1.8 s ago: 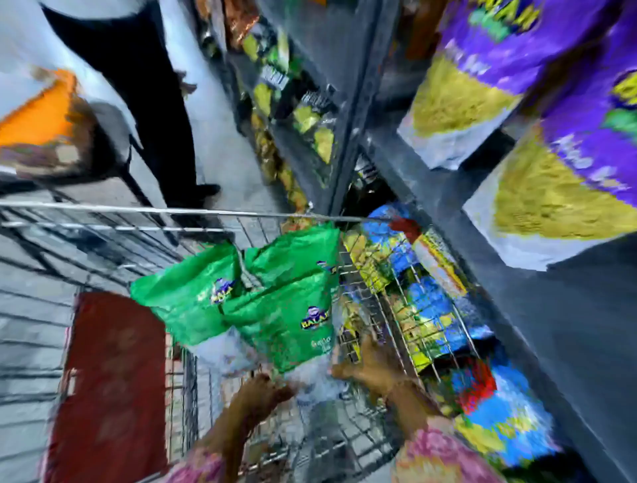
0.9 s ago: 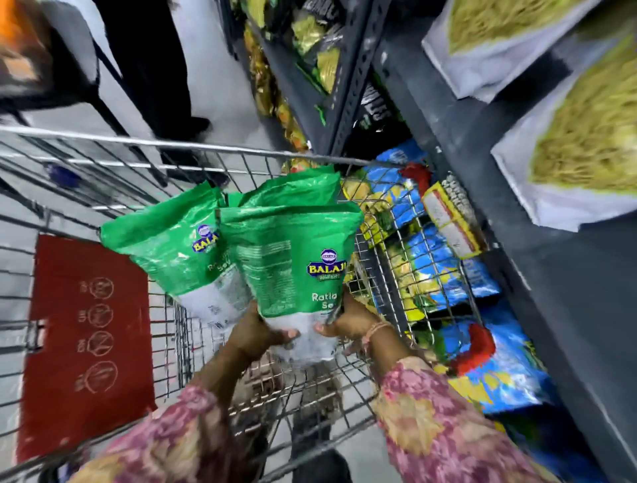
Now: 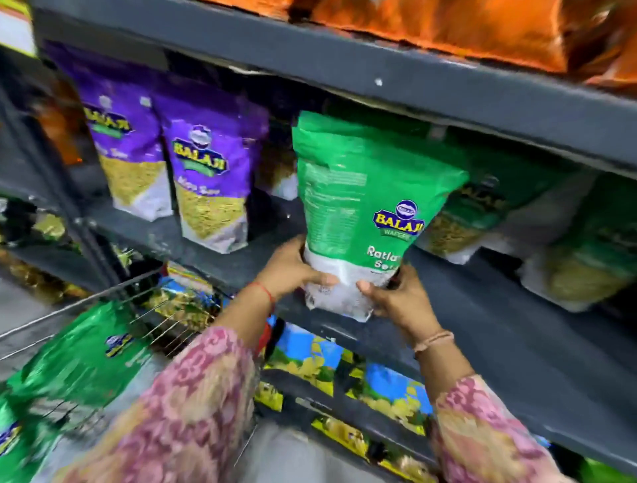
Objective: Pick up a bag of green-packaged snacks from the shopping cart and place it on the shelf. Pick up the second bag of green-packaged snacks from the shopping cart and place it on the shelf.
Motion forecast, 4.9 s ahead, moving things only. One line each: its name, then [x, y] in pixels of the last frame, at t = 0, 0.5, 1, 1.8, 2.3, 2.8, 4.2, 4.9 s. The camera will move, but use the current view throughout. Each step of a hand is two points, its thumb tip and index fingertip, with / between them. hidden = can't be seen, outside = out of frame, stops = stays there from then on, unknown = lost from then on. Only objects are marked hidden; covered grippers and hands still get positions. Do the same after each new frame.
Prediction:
green Balaji Ratlami Sev bag: [361, 214] [400, 219] [397, 221] [392, 222] [409, 232] stops
green Balaji Ratlami Sev bag: [88, 367] [88, 367] [88, 367] [88, 367] [88, 367] [116, 367] [408, 331] [544, 280]
left hand: [334, 288]/[323, 249] [359, 270]/[358, 238] [403, 294]/[360, 276] [335, 280]/[330, 265] [178, 355]/[157, 363] [138, 393]/[115, 395] [396, 431]/[369, 366] [484, 323]/[470, 281]
right hand: [356, 286]/[370, 264] [381, 274]/[406, 263] [369, 287]/[390, 279] [390, 300]/[393, 293] [214, 348]/[238, 312] [151, 391]/[164, 349] [403, 421]/[419, 379] [505, 331]/[533, 313]

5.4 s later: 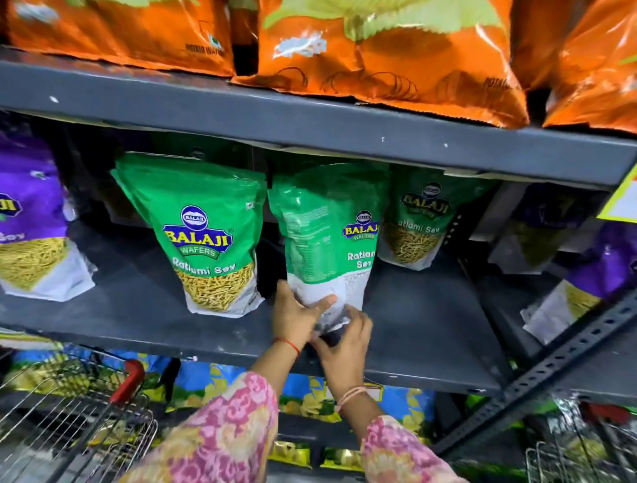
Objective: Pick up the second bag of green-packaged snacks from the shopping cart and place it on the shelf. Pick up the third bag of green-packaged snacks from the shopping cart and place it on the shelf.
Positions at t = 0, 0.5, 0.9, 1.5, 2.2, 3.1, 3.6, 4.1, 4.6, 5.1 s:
green Balaji Ratlami Sev bag: [328, 244] [325, 253] [332, 249] [326, 258] stops
green Balaji Ratlami Sev bag: outside outside outside outside outside outside outside [331, 342] [445, 273] [444, 264]
left hand: [334, 298]/[301, 288] [282, 278]/[291, 273] [270, 287]/[287, 290] [173, 361]/[180, 349] outside outside outside [316, 433]/[287, 374] [435, 316]/[415, 286] [431, 311]/[406, 287]
right hand: [311, 338]/[343, 308] [323, 322]/[339, 301] [351, 309]/[347, 302] [201, 370]/[234, 349] outside outside outside/[4, 393] [358, 395]/[370, 388] [460, 300]/[478, 306] [443, 317]/[456, 325]

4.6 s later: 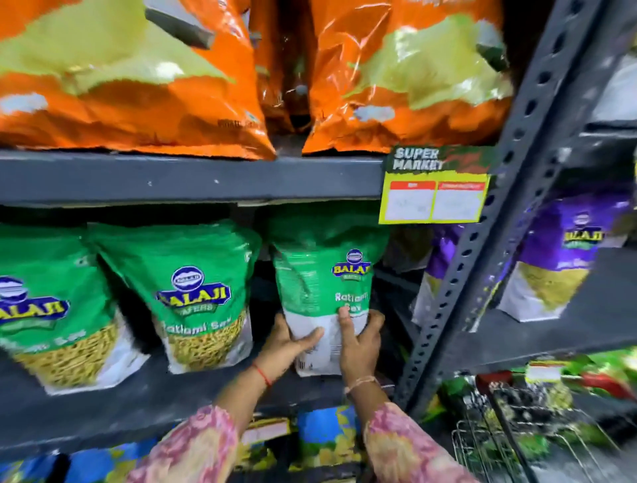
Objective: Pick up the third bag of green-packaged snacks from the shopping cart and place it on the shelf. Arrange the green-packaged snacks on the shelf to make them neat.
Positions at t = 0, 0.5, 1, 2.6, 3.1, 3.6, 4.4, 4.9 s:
green Balaji Ratlami Sev bag: [48, 311] [48, 311] [48, 311] [33, 308] outside stops
green Balaji Ratlami Sev bag: [189, 296] [189, 296] [189, 296] [189, 296] [189, 296] [149, 302] [107, 309] [115, 311]
green Balaji Ratlami Sev bag: [323, 287] [324, 278] [320, 288] [339, 289] stops
left hand: [320, 331]/[302, 304] [320, 326]/[294, 308] [281, 315]/[284, 333] outside/[1, 368] outside [155, 340]/[166, 336] [112, 338]/[151, 342] [94, 347]/[140, 343]
right hand: [340, 310]/[357, 312] [325, 330]/[345, 334] [315, 356]/[341, 333] [32, 370]/[79, 342] outside/[47, 370] [240, 336]/[250, 317] [163, 360]/[200, 326] [155, 368]/[198, 330]

